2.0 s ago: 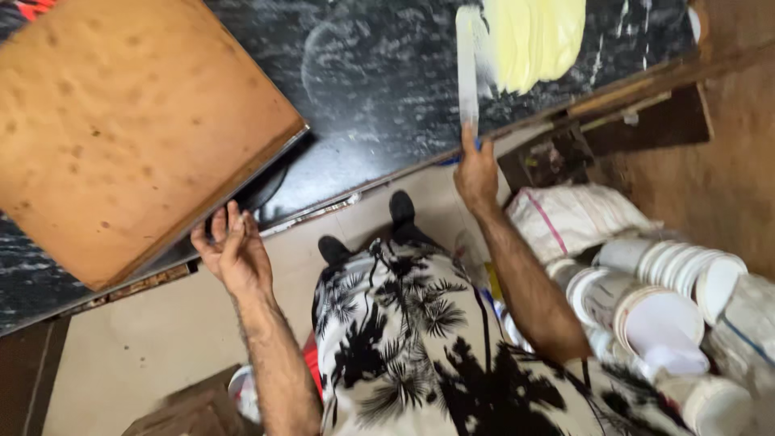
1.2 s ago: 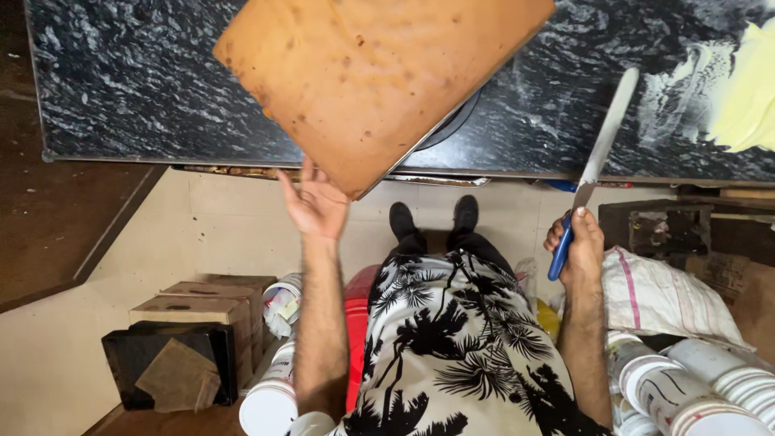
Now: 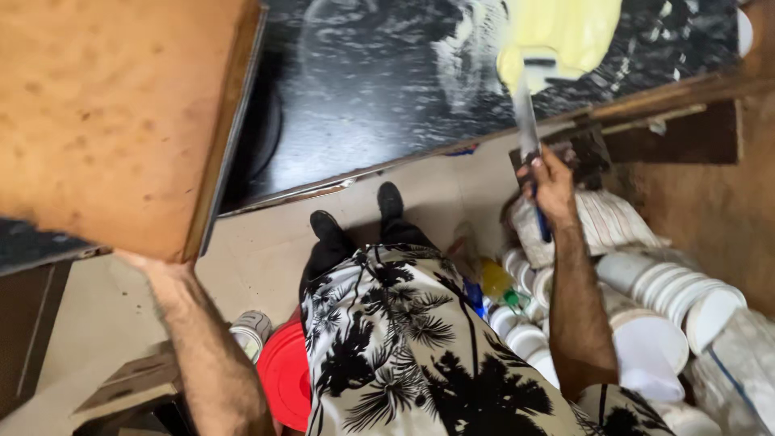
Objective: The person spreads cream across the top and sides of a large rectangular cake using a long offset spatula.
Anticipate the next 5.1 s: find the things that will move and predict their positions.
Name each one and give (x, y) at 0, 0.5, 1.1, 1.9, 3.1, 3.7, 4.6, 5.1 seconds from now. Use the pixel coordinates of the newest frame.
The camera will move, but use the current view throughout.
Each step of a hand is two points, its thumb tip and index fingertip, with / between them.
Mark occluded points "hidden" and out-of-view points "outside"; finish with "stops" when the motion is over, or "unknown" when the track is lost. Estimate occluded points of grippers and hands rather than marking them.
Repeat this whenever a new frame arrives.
large rectangular cake on metal tray: (109, 115) (172, 92) (179, 84) (128, 109) (205, 66) (214, 84) (166, 93) (148, 111)
long spatula with blue handle: (530, 143) (356, 78) (352, 77) (523, 70) (310, 160) (306, 180) (344, 145) (562, 119)
left hand: (107, 227)/(131, 190) (124, 194)/(148, 156) (138, 193)/(162, 154) (111, 214)/(138, 179) (168, 166)/(188, 128) (199, 177)/(216, 142) (121, 176)/(145, 134) (115, 199)/(139, 157)
right hand: (532, 161)/(526, 146) (395, 134)/(385, 100) (372, 110)/(349, 78) (523, 108)/(531, 80) (329, 188)/(311, 163) (337, 209)/(317, 183) (363, 180)/(345, 150) (559, 140)/(565, 120)

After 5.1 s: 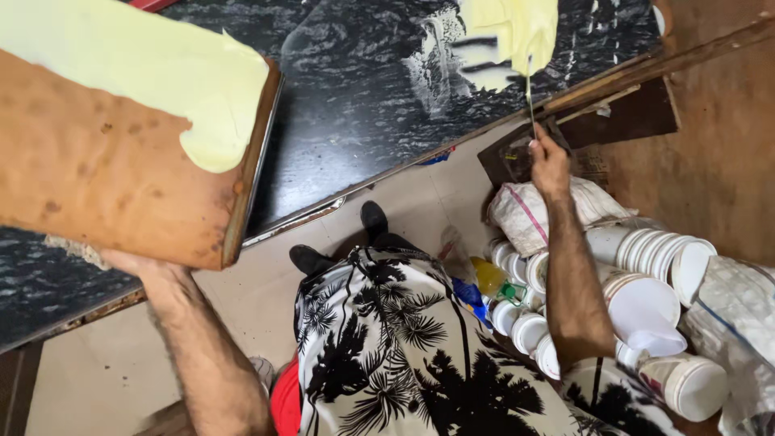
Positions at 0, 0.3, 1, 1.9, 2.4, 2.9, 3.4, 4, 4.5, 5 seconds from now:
large rectangular cake on metal tray: (121, 131) (108, 103) (158, 75) (129, 88) (83, 110) (141, 106) (135, 111) (135, 114) (164, 106) (169, 110)
long spatula with blue handle: (533, 121) (471, 122) (284, 151) (452, 32) (516, 70) (476, 96) (501, 106) (356, 67) (359, 82) (332, 126)
left hand: (87, 225)/(112, 179) (93, 201)/(118, 160) (93, 160)/(114, 118) (84, 170)/(104, 127) (146, 243)/(190, 214) (88, 239)/(107, 197) (99, 220)/(122, 180) (81, 229)/(105, 182) (109, 221)/(133, 181) (114, 223)/(133, 178)
right hand: (532, 141)/(536, 123) (484, 133)/(468, 121) (324, 182)/(300, 153) (455, 81)/(456, 41) (519, 88)/(521, 69) (475, 133)/(476, 105) (518, 141)/(516, 113) (381, 108)/(367, 78) (374, 121)/(350, 91) (359, 146)/(330, 126)

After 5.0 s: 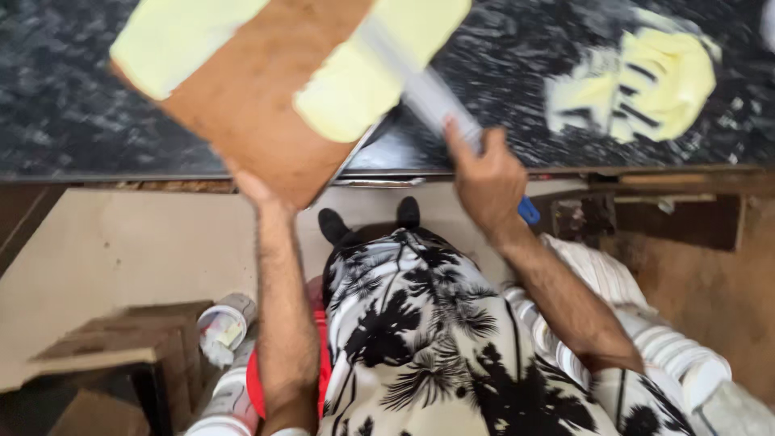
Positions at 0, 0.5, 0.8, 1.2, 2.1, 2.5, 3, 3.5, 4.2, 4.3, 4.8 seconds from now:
large rectangular cake on metal tray: (291, 63) (233, 61) (244, 54) (245, 45) (325, 34) (315, 44) (311, 56) (287, 58) (224, 64) (219, 55) (238, 51)
long spatula with blue handle: (446, 119) (565, 131) (575, 137) (565, 151) (404, 160) (426, 88) (504, 88) (440, 126) (530, 118) (494, 128) (444, 110)
left hand: (213, 150)/(236, 115) (176, 149)/(204, 118) (185, 145)/(216, 109) (193, 137)/(219, 107) (249, 119)/(278, 95) (249, 128)/(274, 101) (269, 172)/(316, 154) (262, 142)/(292, 117) (201, 195)/(223, 169) (186, 201)/(215, 175) (203, 192)/(237, 162)
right hand: (462, 143)/(447, 117) (563, 163)/(572, 141) (575, 167)/(584, 147) (576, 166)/(574, 150) (414, 192)/(404, 164) (450, 130)/(436, 95) (507, 133)/(507, 107) (456, 167)/(453, 134) (525, 154)/(543, 117) (495, 156)/(504, 122) (458, 126)/(459, 97)

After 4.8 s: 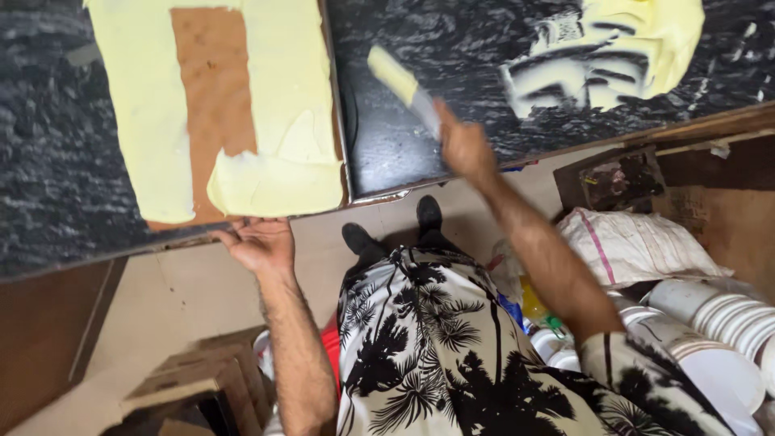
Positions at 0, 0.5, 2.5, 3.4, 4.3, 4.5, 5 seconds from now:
large rectangular cake on metal tray: (218, 94) (209, 98) (224, 88) (248, 55) (312, 40) (300, 50) (284, 83)
long spatula with blue handle: (426, 111) (633, 106) (513, 10) (513, 64) (326, 113) (350, 143) (370, 148)
left hand: (209, 231)/(236, 198) (183, 230)/(215, 179) (212, 178)/(196, 170) (214, 161)/(210, 139) (249, 159)/(268, 131) (268, 170)/(293, 144) (186, 211)/(248, 159)
right hand: (443, 125)/(439, 95) (630, 135)/(643, 109) (522, 64)/(524, 28) (523, 99)/(521, 69) (359, 143)/(342, 113) (387, 165)/(357, 142) (414, 189)/(396, 159)

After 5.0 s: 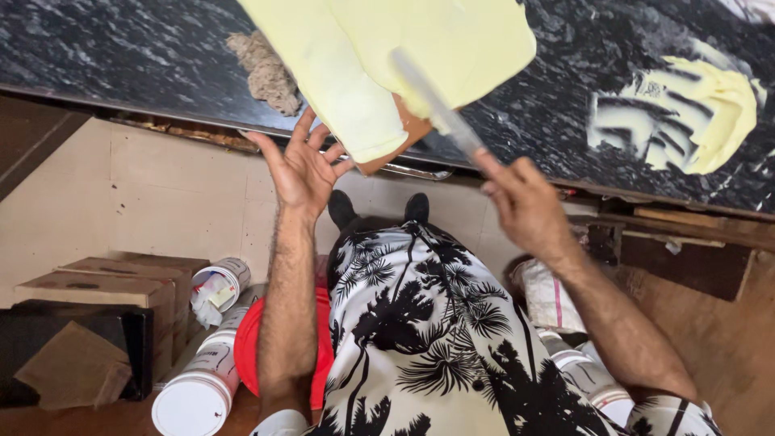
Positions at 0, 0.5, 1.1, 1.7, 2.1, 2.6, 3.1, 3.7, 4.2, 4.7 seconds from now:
large rectangular cake on metal tray: (394, 42) (377, 42) (351, 22) (379, 33) (373, 8) (376, 44) (322, 38) (309, 23) (369, 25) (372, 33)
long spatula with blue handle: (460, 133) (490, 90) (594, 50) (477, 58) (505, 43) (448, 116) (610, 47) (614, 124) (556, 97) (562, 82)
left hand: (251, 139)/(323, 108) (293, 125)/(326, 106) (262, 163)/(323, 136) (235, 146)/(289, 112) (232, 112)/(284, 91) (266, 114)/(302, 95) (250, 179)/(305, 146) (253, 164)/(289, 140) (278, 140)/(324, 117) (290, 146)/(332, 120)
right hand: (490, 185)/(484, 151) (507, 141)/(503, 107) (581, 114)/(595, 68) (495, 101)/(485, 63) (514, 98)/(513, 62) (475, 152)/(463, 120) (595, 89)/(610, 59) (610, 147)/(613, 131) (562, 145)/(568, 114) (550, 125)/(553, 97)

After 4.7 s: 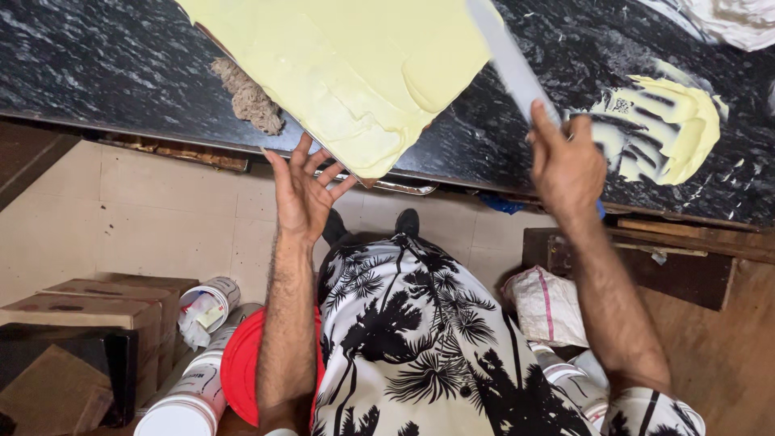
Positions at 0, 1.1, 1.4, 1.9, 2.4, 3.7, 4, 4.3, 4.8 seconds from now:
large rectangular cake on metal tray: (349, 48) (348, 75) (381, 72) (365, 58) (361, 77) (363, 60) (366, 62) (380, 68) (371, 82)
long spatula with blue handle: (533, 99) (532, 86) (425, 135) (524, 58) (481, 164) (564, 104) (529, 109) (449, 139) (522, 126)
left hand: (265, 156)/(311, 132) (202, 189)/(270, 150) (247, 173)/(298, 144) (246, 155)/(294, 133) (304, 186)/(347, 163) (282, 186)/(336, 160) (243, 189)/(302, 160) (301, 186)/(346, 165) (303, 193)/(353, 173)
right hand: (523, 140)/(525, 113) (540, 127)/(547, 95) (457, 176)/(446, 143) (530, 100)/(533, 67) (496, 181)/(486, 161) (553, 147)/(561, 120) (530, 152)/(537, 120) (464, 179)/(459, 147) (521, 173)/(525, 142)

